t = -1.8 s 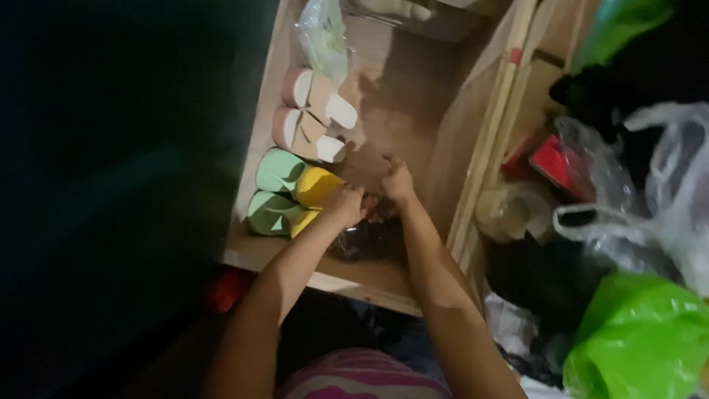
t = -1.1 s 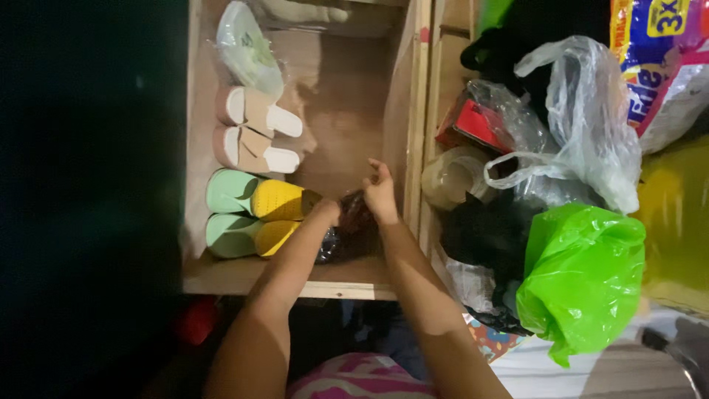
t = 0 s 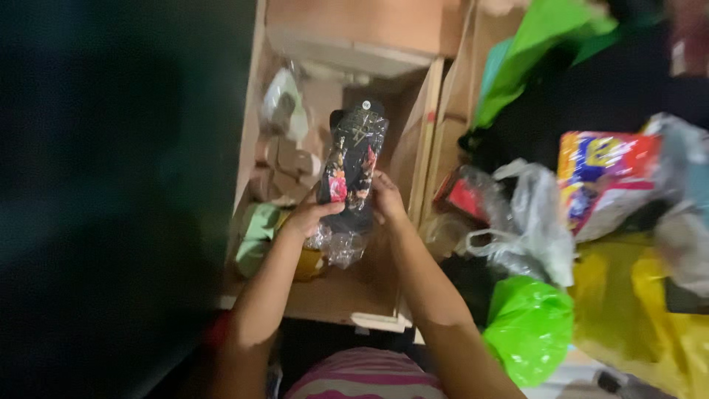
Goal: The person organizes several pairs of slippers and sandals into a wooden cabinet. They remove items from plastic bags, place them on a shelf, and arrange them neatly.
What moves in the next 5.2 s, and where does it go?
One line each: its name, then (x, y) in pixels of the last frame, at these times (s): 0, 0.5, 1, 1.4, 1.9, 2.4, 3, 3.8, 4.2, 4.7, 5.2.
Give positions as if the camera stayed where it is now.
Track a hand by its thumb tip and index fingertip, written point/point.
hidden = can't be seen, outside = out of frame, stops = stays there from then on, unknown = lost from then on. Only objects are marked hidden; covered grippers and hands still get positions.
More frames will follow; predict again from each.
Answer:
black floral flip-flops in clear plastic: (353, 172) (409, 172) (529, 234) (538, 234) (541, 229) (438, 203) (430, 217) (409, 233) (416, 229) (430, 294) (428, 306)
left hand: (341, 207)/(342, 179) (366, 231)/(368, 194) (485, 222)/(490, 164) (494, 193)/(501, 176) (455, 189)/(460, 145) (419, 123)/(409, 119) (372, 142)/(352, 123) (357, 151)/(345, 115) (362, 141)/(389, 113) (388, 169)/(377, 176) (385, 262)/(370, 227)
right hand: (377, 171)/(364, 168) (462, 163)/(462, 130) (606, 228)/(660, 193) (657, 229)/(669, 232) (698, 214)/outside (574, 164)/(593, 161) (574, 114)/(554, 135) (488, 253)/(487, 200) (482, 239)/(499, 222) (477, 228)/(491, 246) (475, 226)/(475, 221)

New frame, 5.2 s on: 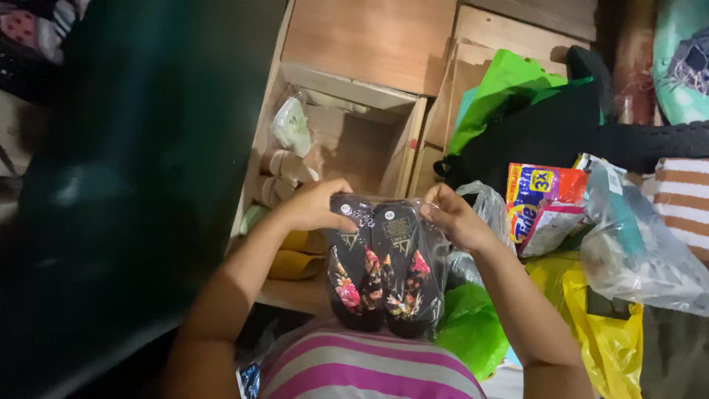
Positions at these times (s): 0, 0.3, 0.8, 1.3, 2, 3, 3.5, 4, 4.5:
black floral flip-flops in clear plastic: (383, 266) (389, 269) (373, 250) (383, 215) (346, 183) (344, 198) (339, 157) (313, 173) (315, 175)
left hand: (353, 228)/(346, 204) (355, 233)/(353, 206) (374, 226)/(385, 192) (380, 201)/(377, 167) (331, 197)/(337, 140) (329, 214)/(350, 198) (323, 179)/(339, 161) (303, 181)/(306, 155) (305, 189)/(312, 163)
right hand: (424, 208)/(425, 205) (428, 221)/(423, 223) (443, 249)/(424, 226) (420, 220)/(435, 190) (377, 190)/(378, 167) (380, 156)/(379, 152) (433, 84)/(440, 80) (339, 181)/(337, 175) (325, 210)/(315, 197)

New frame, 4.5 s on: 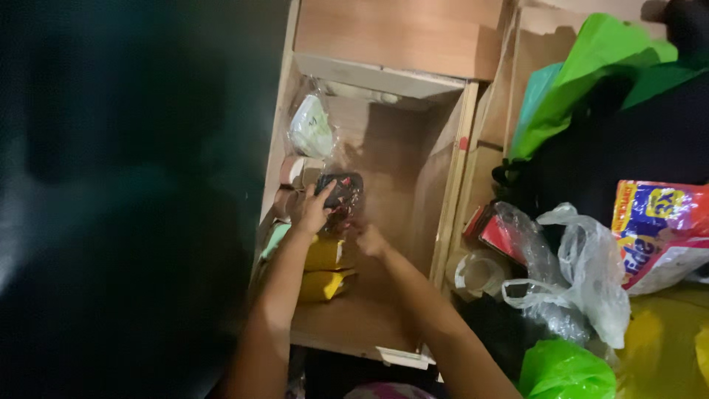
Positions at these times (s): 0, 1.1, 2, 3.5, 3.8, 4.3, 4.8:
black floral flip-flops in clear plastic: (340, 195) (324, 141) (315, 134) (297, 170) stops
black shoe with blue insole: (694, 39) (694, 39) (694, 39) (694, 39) (694, 39) (694, 39) (563, 113)
left hand: (328, 210)/(335, 180) (325, 148)/(331, 134) (322, 147)/(319, 128) (634, 268)/(701, 226) (689, 249)/outside (647, 189)/(679, 157) (601, 169)/(618, 153)
right hand: (354, 235)/(341, 218) (342, 197)/(347, 186) (342, 194)/(345, 184) (670, 272)/outside outside outside outside

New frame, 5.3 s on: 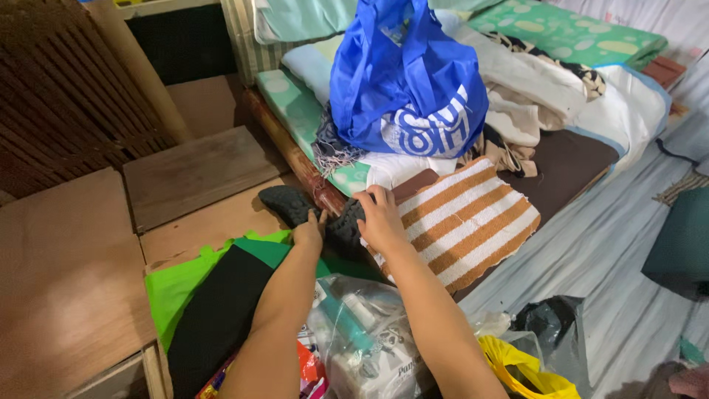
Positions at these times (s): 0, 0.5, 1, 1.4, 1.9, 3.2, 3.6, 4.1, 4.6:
black shoe with blue insole: (289, 206) (289, 206) (292, 206) (289, 207) (313, 210) outside outside outside outside
black shoe with blue insole: (349, 224) (349, 228) (345, 242) (341, 249) (338, 261) outside outside outside outside
left hand: (314, 232)/(323, 209) (315, 233)/(316, 210) (319, 239)/(331, 221) (314, 232)/(317, 216) (318, 256)/(307, 231) outside outside outside outside
right hand: (358, 223)/(355, 195) (354, 232)/(352, 198) (355, 258)/(347, 234) (354, 260)/(348, 237) (353, 254)/(335, 211) outside outside outside outside

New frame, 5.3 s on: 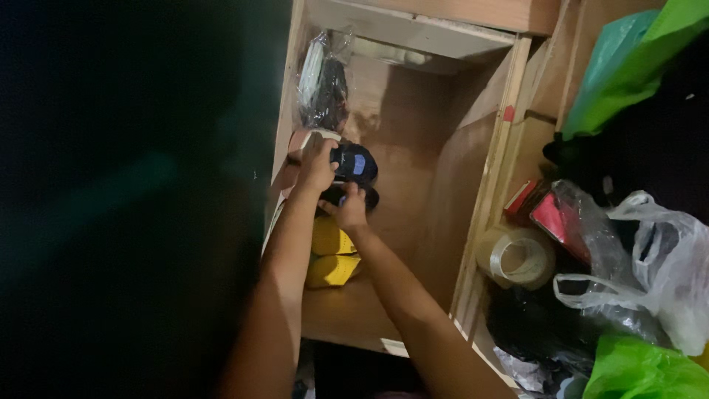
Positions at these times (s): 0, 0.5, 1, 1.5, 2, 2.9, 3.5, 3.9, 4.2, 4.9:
black shoe with blue insole: (353, 164) (351, 166) (354, 164) (352, 165) (373, 193) stops
black shoe with blue insole: (352, 197) (347, 202) (346, 201) (347, 226) stops
white translucent plastic bag: (665, 266) (665, 266) (665, 266) (665, 266) (665, 266) (665, 266) (665, 266) (665, 266) outside hidden
crumpled clear plastic wrapper: (593, 235) (593, 235) (593, 235) (593, 235) (593, 235) (593, 235) (593, 235) (593, 235) (593, 235) (583, 270)
left hand: (335, 164)/(334, 145) (332, 169)/(331, 150) (329, 172)/(330, 153) (305, 172)/(304, 157) (339, 233)/(331, 212) outside outside outside (600, 205)/(604, 188) (624, 349)/(612, 334)
right hand: (321, 205)/(344, 185) (337, 205)/(353, 175) (338, 195)/(351, 167) (344, 194)/(360, 162) (410, 248)/(420, 208) outside outside outside outside outside

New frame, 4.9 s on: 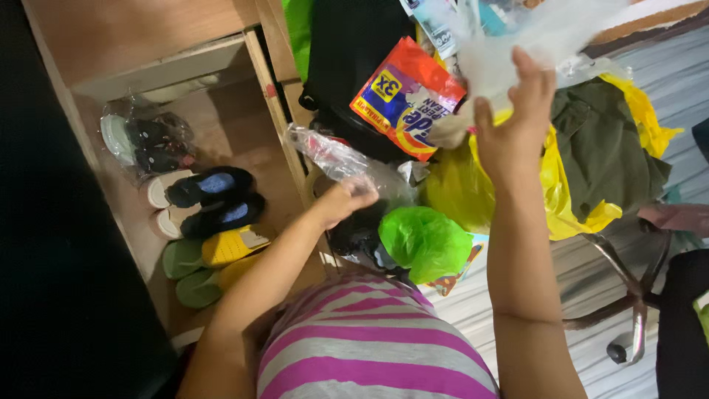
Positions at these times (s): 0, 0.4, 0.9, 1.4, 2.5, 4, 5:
white translucent plastic bag: (521, 50) (475, 70) (475, 70) (475, 70) (475, 70) (469, 54) (456, 58)
crumpled clear plastic wrapper: (349, 166) (365, 186) (359, 164) (324, 104) (365, 197) stops
bright green plastic bag: (425, 242) (425, 242) (426, 243) (406, 148) (385, 197) (330, 114) (326, 48)
left hand: (377, 197)/(375, 193) (376, 215)/(386, 200) (373, 198)/(364, 174) (372, 184)/(340, 103) (361, 153)/(369, 146) (288, 117)/(293, 104) (289, 78)/(281, 80)
right hand: (481, 102)/(516, 52) (408, 227)/(404, 170) (435, 229)/(413, 204) (459, 115)/(467, 105) (399, 190)/(400, 179) (432, 132)/(446, 86) (429, 90)/(429, 66)

